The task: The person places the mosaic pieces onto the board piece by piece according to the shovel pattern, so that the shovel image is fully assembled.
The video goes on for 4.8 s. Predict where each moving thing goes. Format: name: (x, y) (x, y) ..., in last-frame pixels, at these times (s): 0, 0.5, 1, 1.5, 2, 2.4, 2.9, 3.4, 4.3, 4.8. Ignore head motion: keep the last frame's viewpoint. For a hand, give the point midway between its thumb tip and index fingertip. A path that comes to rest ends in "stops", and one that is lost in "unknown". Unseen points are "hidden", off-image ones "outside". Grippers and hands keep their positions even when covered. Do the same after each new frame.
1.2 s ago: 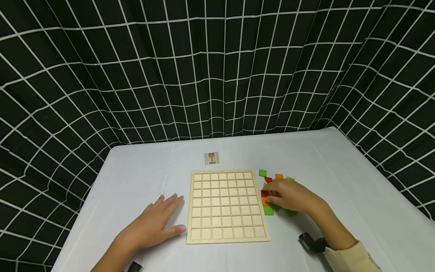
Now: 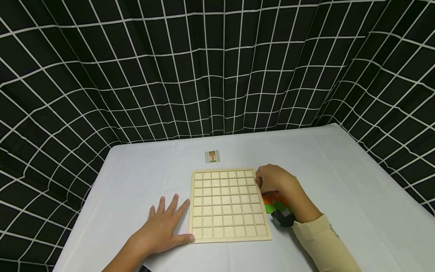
red quarter-circle tile: hidden hidden hidden hidden (255, 171) (252, 170) (246, 170) (245, 171) (233, 174) (232, 174)
right hand: (266, 191) (267, 187) (266, 183) (265, 183) (261, 177) (254, 175) (248, 173) (247, 174) (240, 175) (240, 176)

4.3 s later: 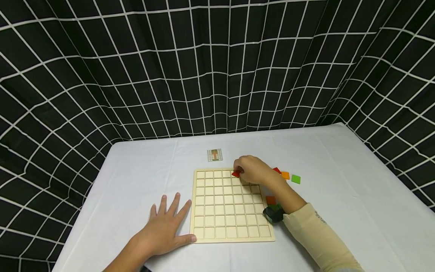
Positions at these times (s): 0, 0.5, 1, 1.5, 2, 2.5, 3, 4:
right hand: (244, 175) (244, 176) (240, 175) (239, 175) (239, 175) (239, 176) (243, 177) (282, 207)

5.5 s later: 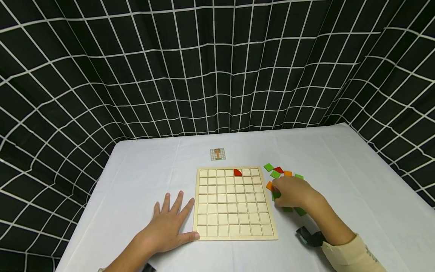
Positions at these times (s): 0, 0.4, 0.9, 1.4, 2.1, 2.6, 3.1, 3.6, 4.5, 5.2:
green square tile: (276, 196) (275, 197) (272, 197) (267, 192) (255, 181) (247, 175) (240, 172) (236, 171) (231, 172) (229, 172)
right hand: (282, 199) (281, 199) (279, 197) (272, 191) (261, 180) (254, 174) (247, 171) (242, 170) (237, 170) (234, 171)

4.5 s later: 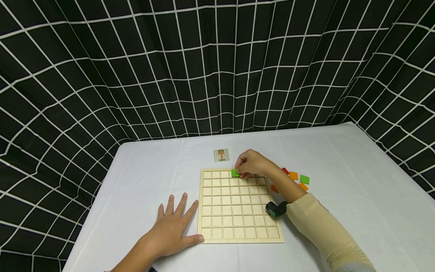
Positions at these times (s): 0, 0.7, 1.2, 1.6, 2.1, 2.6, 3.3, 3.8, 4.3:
right hand: (241, 171) (238, 172) (238, 173) (238, 177) (258, 170) (275, 164) (277, 167) (296, 174) (297, 178)

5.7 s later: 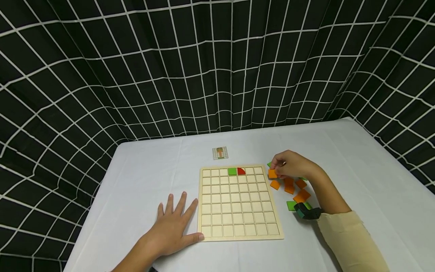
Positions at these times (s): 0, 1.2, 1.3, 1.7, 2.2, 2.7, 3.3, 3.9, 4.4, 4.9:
red quarter-circle tile: hidden hidden hidden (282, 167) (282, 168) (278, 169) (268, 168) (255, 167) (242, 168) (236, 169)
right hand: (279, 171) (281, 166) (283, 164) (288, 168) (287, 170) (283, 168) (272, 165) (260, 165) (248, 165) (241, 166)

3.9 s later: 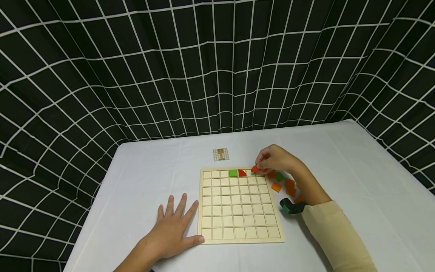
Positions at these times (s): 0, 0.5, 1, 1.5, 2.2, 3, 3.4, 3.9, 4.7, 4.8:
red quarter-circle tile: (256, 169) (243, 170) (237, 170) (230, 172) (224, 173) stops
right hand: (262, 167) (249, 167) (242, 167) (236, 170) (230, 171) (228, 178) (242, 174) (276, 164) (279, 168) (279, 168)

